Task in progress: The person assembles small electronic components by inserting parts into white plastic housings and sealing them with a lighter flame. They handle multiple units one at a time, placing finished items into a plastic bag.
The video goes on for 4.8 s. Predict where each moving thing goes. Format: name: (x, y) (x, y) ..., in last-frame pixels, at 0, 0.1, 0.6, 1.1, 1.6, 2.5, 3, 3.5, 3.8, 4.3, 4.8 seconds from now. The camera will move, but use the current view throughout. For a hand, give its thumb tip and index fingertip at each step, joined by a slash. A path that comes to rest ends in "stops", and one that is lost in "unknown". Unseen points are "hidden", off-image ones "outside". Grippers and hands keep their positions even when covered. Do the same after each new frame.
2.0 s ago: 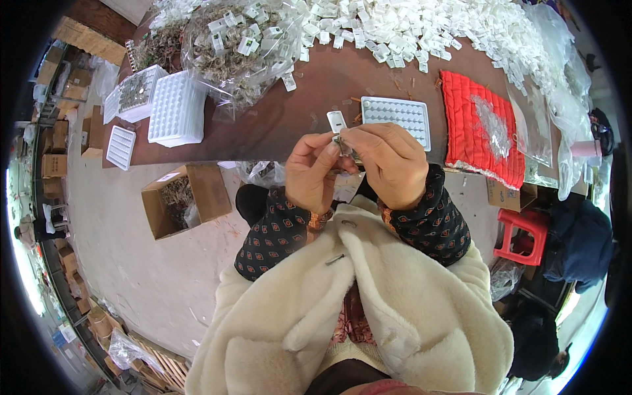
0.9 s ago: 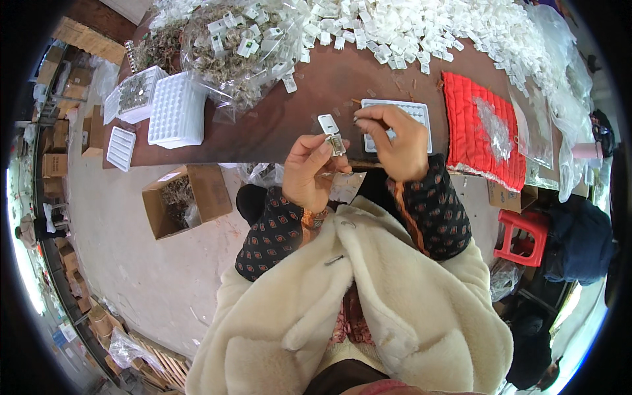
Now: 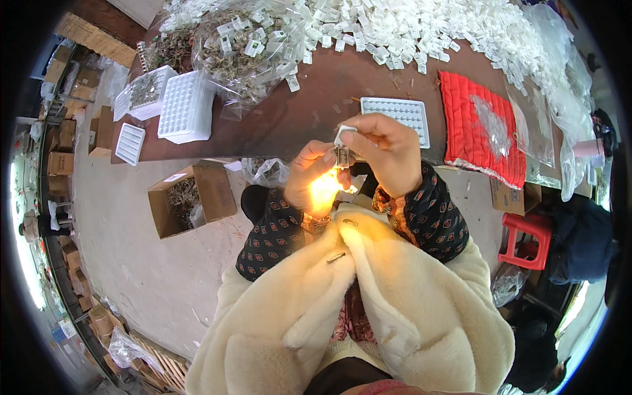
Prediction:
small white battery housing with LED wire: (344, 147) (341, 151) (337, 156) (350, 155) (357, 152) (363, 159) hidden hidden hidden hidden hidden
white tray with rows of button batteries: (395, 120) (395, 120) (395, 120) (395, 120) (395, 120) (395, 120) (389, 126) (389, 185) (414, 222) (407, 209) (423, 204)
open cardboard box of white trays: hidden hidden hidden hidden hidden hidden hidden (485, 328) (417, 312) (436, 297) (467, 226)
left hand: (325, 153)/(333, 150) (320, 153)/(329, 149) (321, 150)/(339, 139) (332, 150)/(344, 148) (344, 149)/(353, 147) (354, 157)/(353, 146) (267, 73)/(249, 69) (385, 204)/(394, 194) (406, 223)/(410, 217) (396, 213)/(400, 208) (403, 214)/(411, 206)
right hand: (347, 141)/(341, 129) (346, 150)/(342, 135) (348, 161)/(340, 154) (413, 146)/(412, 132) (467, 125)/(467, 121) (381, 155)/(376, 148) (399, 147)/(401, 139) (411, 208)/(417, 200) (435, 302)/(439, 320) (426, 270)/(431, 270) (474, 174)/(479, 174)

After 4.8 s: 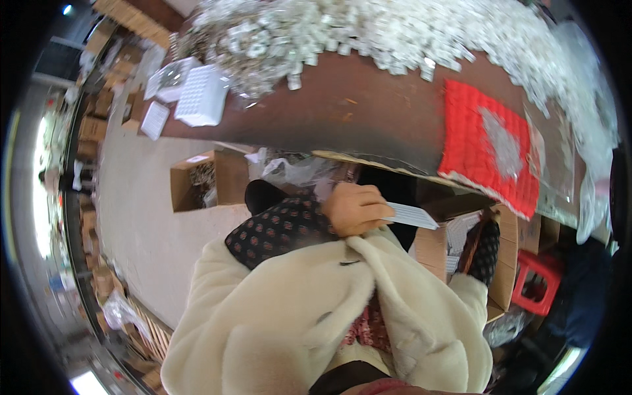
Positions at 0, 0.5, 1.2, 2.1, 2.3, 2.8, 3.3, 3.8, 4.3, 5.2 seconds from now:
white tray with rows of button batteries: (407, 215) (483, 242) hidden hidden hidden hidden hidden hidden hidden hidden
clear plastic bag of wired white housings: (252, 56) (252, 56) (263, 48) outside (280, 63) (293, 72) (328, 85) (314, 97) (308, 96) (339, 90)
open cardboard box of white trays: (466, 252) (419, 222) stops
left hand: (385, 222)/(392, 214) (418, 225)/(425, 208) (255, 87)/(257, 91) (162, 37)/(152, 42) (230, 57)/(220, 56) (212, 81)/(227, 71) (278, 101)/(279, 84) (254, 110)/(266, 110) (245, 72)/(246, 70) (302, 98)/(330, 65)
right hand: (489, 200)/(495, 201) (489, 256)/(496, 246) (272, 5)/(290, 5) outside (429, 38)/(421, 39) (454, 79)/(440, 77) (424, 105)/(449, 59) (396, 117)/(394, 120) (395, 112)/(389, 122) (374, 157)/(370, 126)

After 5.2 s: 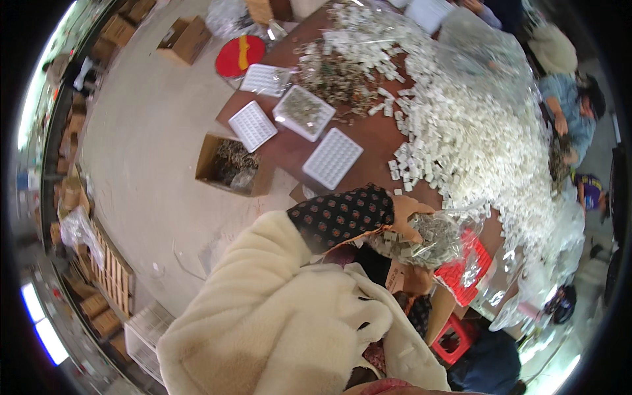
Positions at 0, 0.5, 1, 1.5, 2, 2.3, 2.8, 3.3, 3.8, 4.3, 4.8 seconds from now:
clear plastic bag of wired white housings: (427, 240) (198, 238) (132, 243) (95, 206) (87, 112) (105, 55) (132, 13) outside outside outside outside
left hand: (412, 240)/(427, 211) (185, 256)/(199, 229) (129, 252)/(137, 235) (88, 207)/(96, 194) (76, 113)/(89, 108) (88, 70)/(100, 68) (96, 37)/(102, 35) outside outside outside outside
right hand: (417, 268)/(422, 249) (218, 271)/(210, 242) (140, 251)/(134, 237) (98, 203)/(103, 203) (90, 111)/(92, 112) (106, 56)/(107, 56) (135, 10)/(135, 12) outside outside outside outside

